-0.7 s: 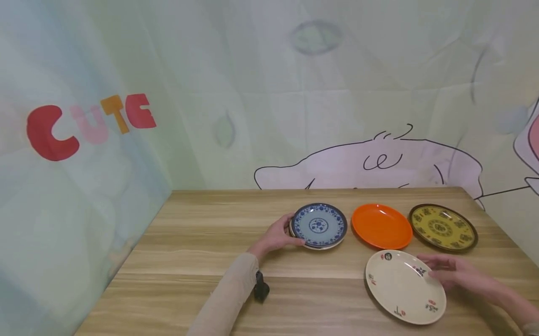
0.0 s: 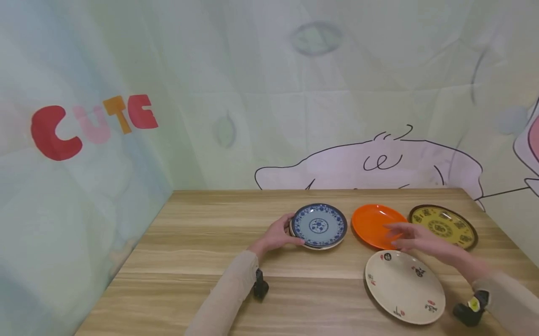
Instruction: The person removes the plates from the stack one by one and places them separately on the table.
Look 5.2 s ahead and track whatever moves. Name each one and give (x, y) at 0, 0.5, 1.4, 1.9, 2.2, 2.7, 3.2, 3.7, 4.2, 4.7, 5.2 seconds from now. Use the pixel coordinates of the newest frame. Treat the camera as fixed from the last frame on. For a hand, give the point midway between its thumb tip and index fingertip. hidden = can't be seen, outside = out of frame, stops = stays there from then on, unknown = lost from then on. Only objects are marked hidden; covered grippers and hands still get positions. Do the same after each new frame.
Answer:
blue patterned plate: (318, 225) (318, 225) (318, 225) (317, 225) (316, 224) (315, 225) (312, 226) (307, 224) (293, 219) (264, 213) (249, 217)
left hand: (289, 225) (290, 226) (288, 226) (287, 222) (287, 222) (284, 221) (281, 220) (274, 219) (261, 215) (235, 212) (220, 218)
right hand: (375, 234) (341, 227) (330, 224) stops

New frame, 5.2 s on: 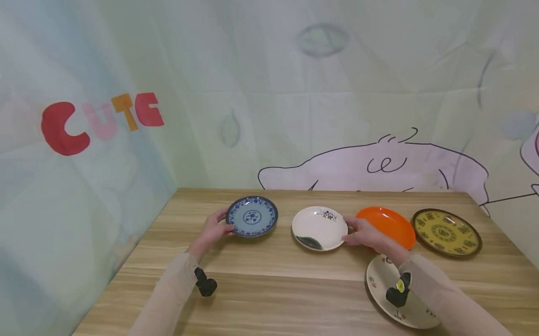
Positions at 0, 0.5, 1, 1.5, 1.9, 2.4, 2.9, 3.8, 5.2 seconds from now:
blue patterned plate: (252, 217) (251, 221) (251, 222) (257, 225) stops
left hand: (222, 217) (221, 221) (222, 224) (227, 225) (231, 226) (231, 224) (238, 207) (278, 220) (286, 225)

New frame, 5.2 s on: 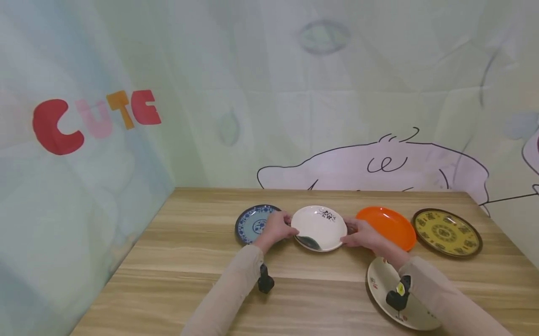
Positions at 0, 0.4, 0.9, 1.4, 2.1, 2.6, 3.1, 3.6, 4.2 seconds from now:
white plate with dark green patch: (318, 228) (318, 226) (312, 222) (300, 215) (268, 210) (241, 208) (212, 207) (206, 217) (208, 222)
left hand: (286, 225) (285, 220) (279, 213) (267, 210) (235, 207) (208, 208) (180, 211) (174, 224) (176, 227)

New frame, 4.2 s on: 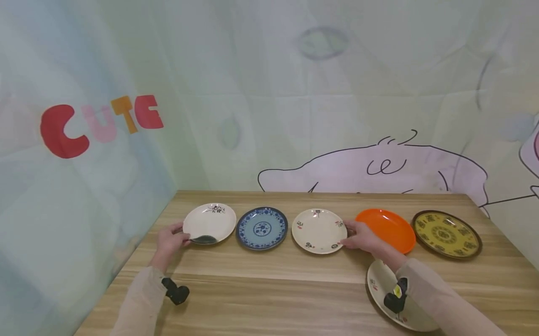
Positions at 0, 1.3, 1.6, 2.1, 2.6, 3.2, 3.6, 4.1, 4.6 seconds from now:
small cream floral plate: (319, 231) (319, 231) (319, 231) (319, 231) (315, 234) (297, 245) (283, 258) (271, 267) hidden
right hand: (329, 231) (330, 231) (329, 231) (330, 230) (328, 230) (312, 241) (299, 252) (287, 259) unknown

